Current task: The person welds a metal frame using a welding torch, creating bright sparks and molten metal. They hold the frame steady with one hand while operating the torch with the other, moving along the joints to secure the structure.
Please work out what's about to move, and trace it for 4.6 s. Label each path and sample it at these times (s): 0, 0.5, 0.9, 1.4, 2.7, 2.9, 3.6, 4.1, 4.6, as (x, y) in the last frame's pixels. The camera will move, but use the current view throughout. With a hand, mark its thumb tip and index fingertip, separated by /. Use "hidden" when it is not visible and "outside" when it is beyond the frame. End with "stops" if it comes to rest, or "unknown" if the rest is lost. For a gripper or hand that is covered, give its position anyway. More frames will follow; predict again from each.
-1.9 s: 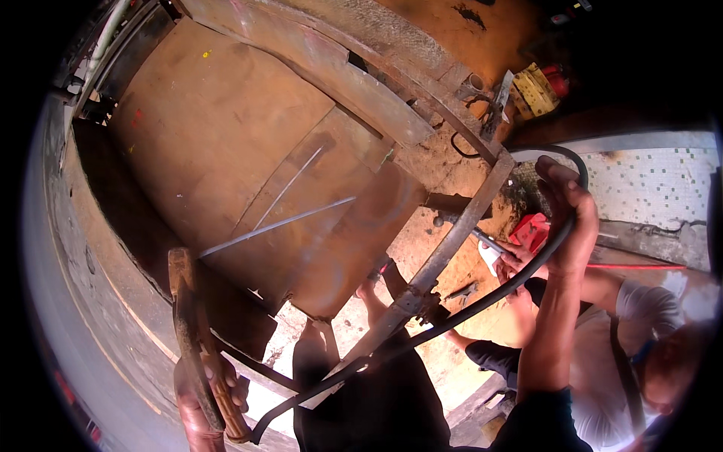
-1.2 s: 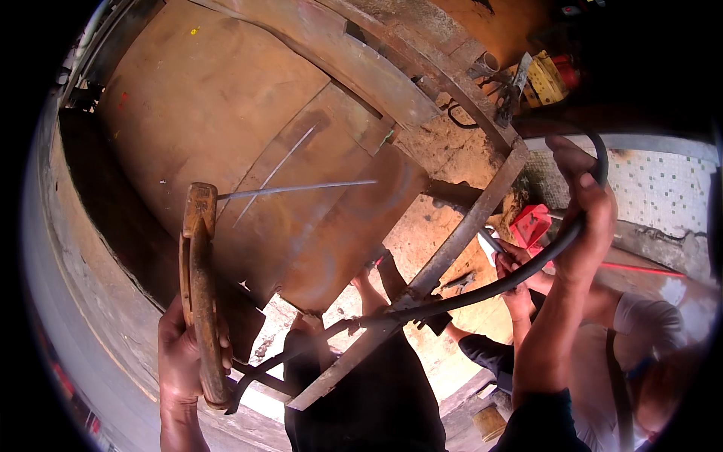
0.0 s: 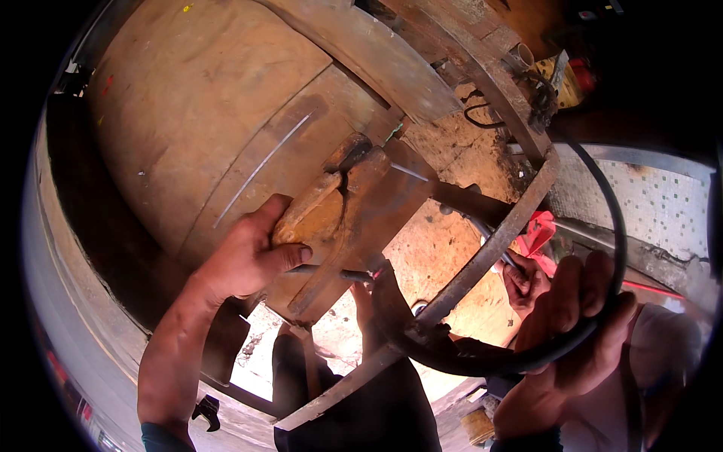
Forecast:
orange welding electrode holder with rod: (325, 209) (344, 222) (357, 220) (357, 219) (351, 222) (346, 222) (360, 221) (363, 220) (354, 226)
black welding cable: (559, 346) (522, 335) (529, 331) (533, 335) (532, 341) (536, 339) (528, 337) stops
left hand: (310, 254)/(304, 217) (325, 261)/(320, 221) (335, 257)/(329, 219) (333, 259)/(328, 218) (340, 260)/(330, 222) (331, 263)/(322, 224) (340, 257)/(330, 221) (347, 259)/(336, 225) (341, 263)/(329, 229)
right hand: (632, 298)/(590, 304) (543, 336)/(512, 325) (544, 335)/(514, 326) (554, 339)/(519, 332) (556, 332)/(527, 326) (557, 332)/(529, 326) (550, 329)/(523, 325) (556, 326)/(535, 324) (554, 324)/(530, 322)

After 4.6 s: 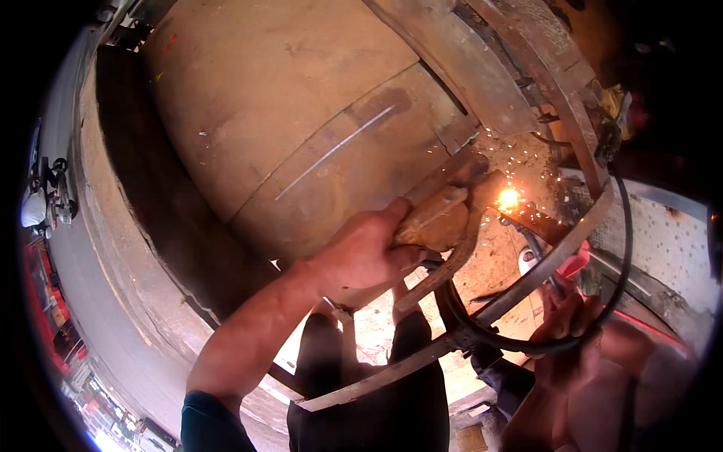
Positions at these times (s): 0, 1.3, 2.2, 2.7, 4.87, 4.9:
left hand: (421, 254)/(412, 220) (427, 255)/(419, 221) (415, 257)/(410, 220) (415, 258)/(411, 223) (406, 259)/(404, 222) (405, 260)/(403, 223)

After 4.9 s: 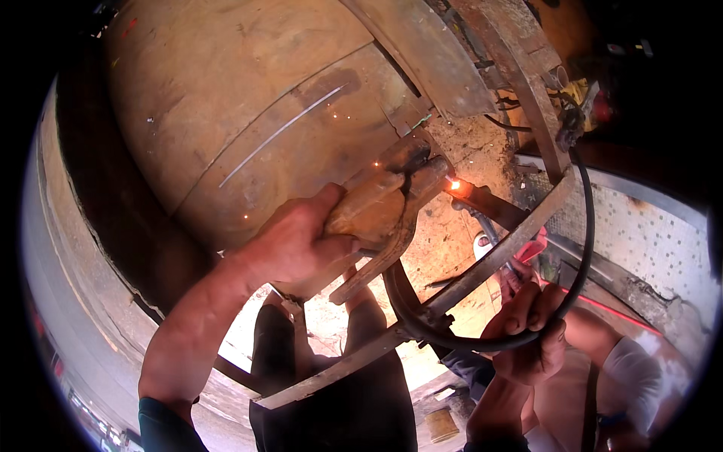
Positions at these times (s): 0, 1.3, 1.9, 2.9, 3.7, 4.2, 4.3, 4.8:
left hand: (347, 246)/(345, 207) (345, 246)/(338, 211) (345, 252)/(338, 217) (352, 254)/(349, 215) (351, 255)/(343, 222) (352, 254)/(343, 218) stops

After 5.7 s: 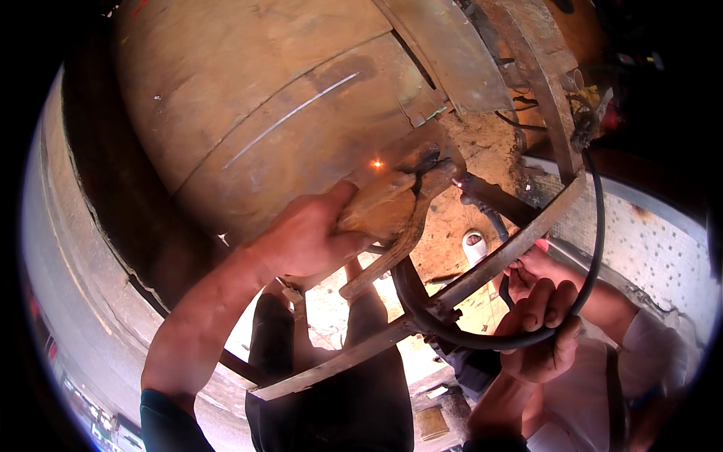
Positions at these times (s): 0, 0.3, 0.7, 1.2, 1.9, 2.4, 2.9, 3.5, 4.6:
left hand: (364, 241)/(356, 205) (367, 242)/(360, 206) (365, 245)/(359, 208) (368, 244)/(360, 209) (373, 243)/(371, 198) (369, 239)/(362, 201) stops

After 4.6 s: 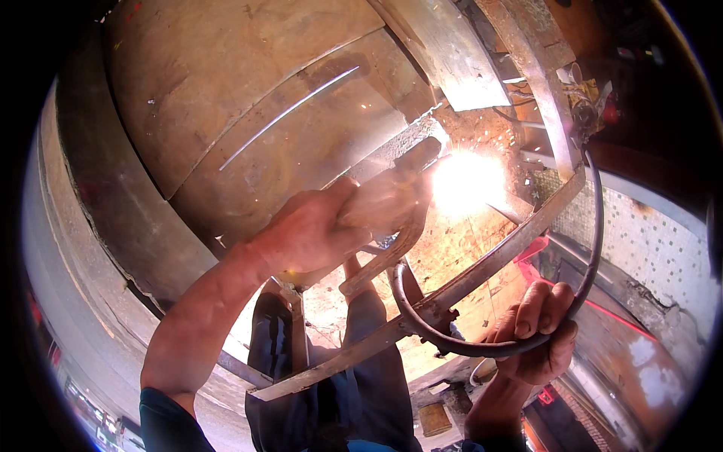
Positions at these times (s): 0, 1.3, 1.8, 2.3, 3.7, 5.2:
orange welding electrode holder with rod: (386, 201) (398, 195) (413, 196) (389, 186) (371, 184) (423, 190)
black welding cable: (548, 336) (554, 337) (563, 334) (554, 343) (544, 344) (556, 338)
left hand: (361, 237)/(354, 201) (374, 227)/(365, 192) (377, 228)/(370, 194) (366, 228)/(360, 195) (348, 225)/(346, 188) (395, 222)/(381, 190)
right hand: (574, 324)/(547, 324) (586, 322)/(566, 310) (583, 322)/(573, 282) (583, 329)/(556, 331) (577, 333)/(546, 332) (583, 322)/(559, 322)

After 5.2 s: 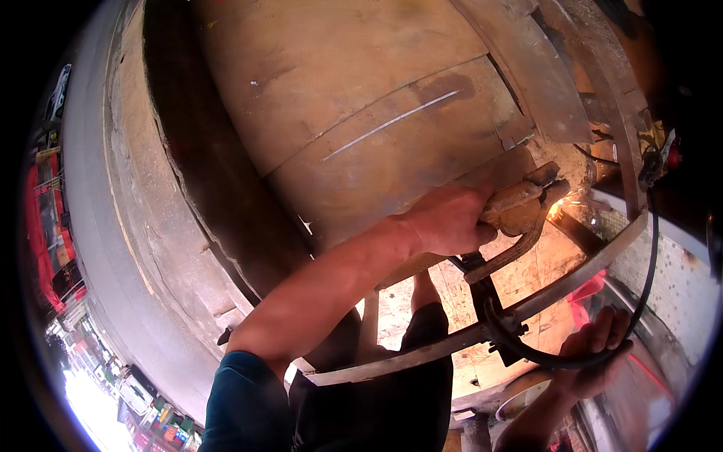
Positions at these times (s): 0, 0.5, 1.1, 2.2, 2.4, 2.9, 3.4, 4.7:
orange welding electrode holder with rod: (516, 210) (498, 193) (506, 200) (499, 201) (503, 202) (483, 206) (490, 208) (484, 208)
left hand: (489, 234)/(480, 204) (481, 221)/(471, 193) (483, 230)/(477, 201) (477, 229)/(472, 202) (479, 232)/(475, 203) (462, 235)/(456, 205) (466, 237)/(461, 207) (459, 238)/(457, 209)

